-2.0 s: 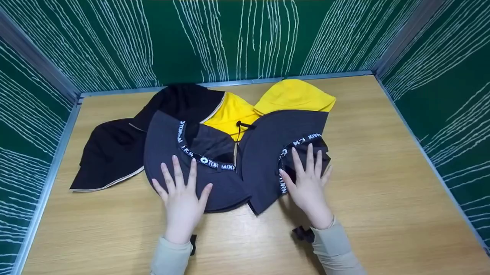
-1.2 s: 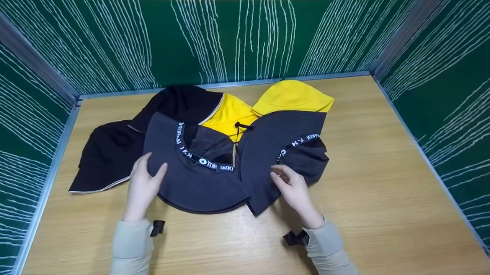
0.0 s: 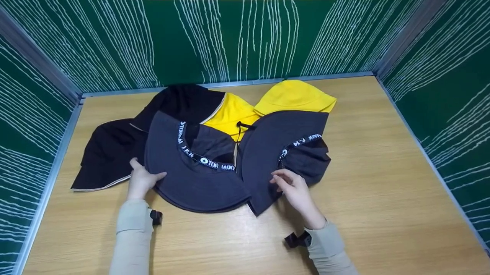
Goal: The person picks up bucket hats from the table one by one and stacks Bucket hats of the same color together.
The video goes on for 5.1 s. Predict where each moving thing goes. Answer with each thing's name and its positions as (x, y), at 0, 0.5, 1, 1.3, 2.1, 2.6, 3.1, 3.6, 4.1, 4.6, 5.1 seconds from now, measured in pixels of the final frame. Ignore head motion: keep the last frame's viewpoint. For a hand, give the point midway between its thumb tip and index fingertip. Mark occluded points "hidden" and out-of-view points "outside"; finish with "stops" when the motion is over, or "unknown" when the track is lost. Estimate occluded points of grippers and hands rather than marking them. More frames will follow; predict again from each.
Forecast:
dark gray bucket hat with lettered band: (196, 163) (196, 163) (195, 163) (194, 162) (195, 156) (197, 147) (196, 139) (200, 139) (206, 143) (209, 147) (210, 150)
left hand: (159, 164) (161, 167) (166, 169) (164, 166) (162, 150) (163, 142) (160, 140) (160, 145) (166, 151) (170, 155) (167, 157)
right hand: (283, 175) (282, 175) (282, 175) (282, 175) (281, 176) (282, 176) (280, 176) (286, 163) (279, 174) (275, 179) (283, 173)

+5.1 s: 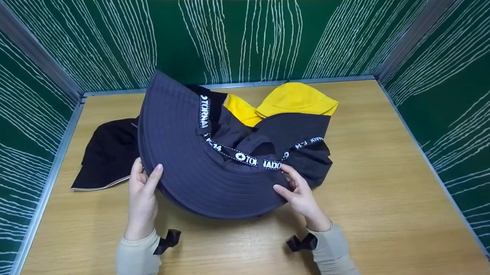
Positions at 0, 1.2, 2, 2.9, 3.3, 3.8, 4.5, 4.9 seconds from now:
dark gray bucket hat with lettered band: (212, 151) (218, 173) (217, 167) (207, 156) (207, 156) (195, 165) (187, 180) (185, 186)
left hand: (169, 158) (156, 154) (160, 159) (146, 165) (147, 168) (142, 180) (141, 190) (143, 191)
right hand: (285, 176) (299, 180) (296, 162) (296, 164) (298, 162) (285, 166) (268, 167) (264, 171)

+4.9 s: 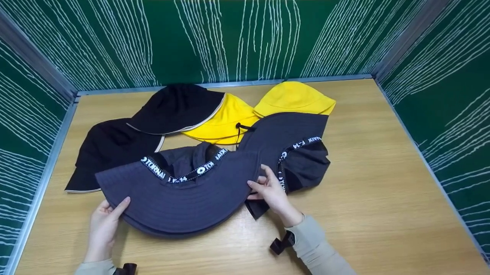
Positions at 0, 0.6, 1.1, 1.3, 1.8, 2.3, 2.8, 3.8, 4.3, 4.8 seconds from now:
dark gray bucket hat with lettered band: (283, 154) (283, 154) (283, 154) (283, 154) (283, 154) (283, 154) (283, 154) (283, 155) (289, 153) (304, 141)
left hand: (139, 192) (138, 196) (139, 202) (139, 204) (139, 206) (136, 207) (142, 193) (186, 195) (187, 196) (193, 193)
right hand: (262, 172) (263, 173) (261, 174) (261, 175) (260, 176) (264, 176) (306, 140) (324, 128) (329, 123) (352, 99)

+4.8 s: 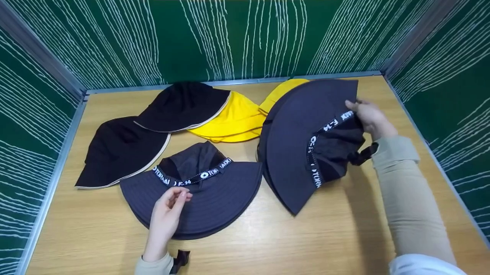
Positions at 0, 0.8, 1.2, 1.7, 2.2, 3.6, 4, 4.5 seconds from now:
dark gray bucket hat with lettered band: (309, 140) (296, 158) (289, 163) (282, 156) (251, 138) (257, 144) (253, 162) (234, 169)
left hand: (198, 190) (257, 158) (263, 164) (258, 162) (231, 155) (204, 153) (184, 154) (172, 171)
right hand: (360, 96) (304, 103) (289, 111) (303, 99) (333, 123) (340, 140) (339, 144) (320, 148)

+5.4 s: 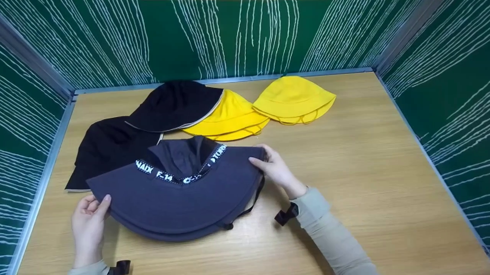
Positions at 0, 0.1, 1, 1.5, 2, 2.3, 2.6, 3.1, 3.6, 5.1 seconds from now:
left hand: (117, 193) (118, 193) (125, 202) (123, 199) (133, 200) (134, 201) (135, 202) (134, 202) (136, 194) (154, 133)
right hand: (260, 153) (258, 153) (257, 164) (262, 160) (264, 162) stops

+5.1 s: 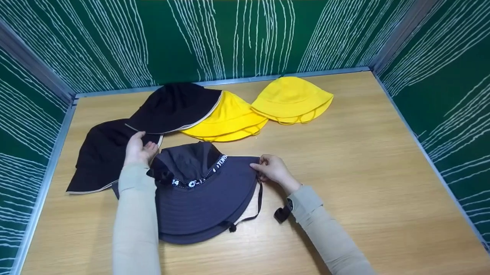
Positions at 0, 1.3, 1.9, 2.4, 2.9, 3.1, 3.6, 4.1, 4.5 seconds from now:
black bucket hat with light trim: (176, 108) (176, 107) (175, 106) (167, 99) (160, 91) (165, 88) (185, 107) (189, 121) (198, 123)
left hand: (154, 135) (170, 126) (170, 124) (167, 105) (166, 96) (169, 94) (186, 114) (194, 129) (203, 134)
right hand: (265, 165) (265, 165) (265, 166) (265, 166) (265, 165) (265, 165) (265, 165) (272, 153) (276, 142)

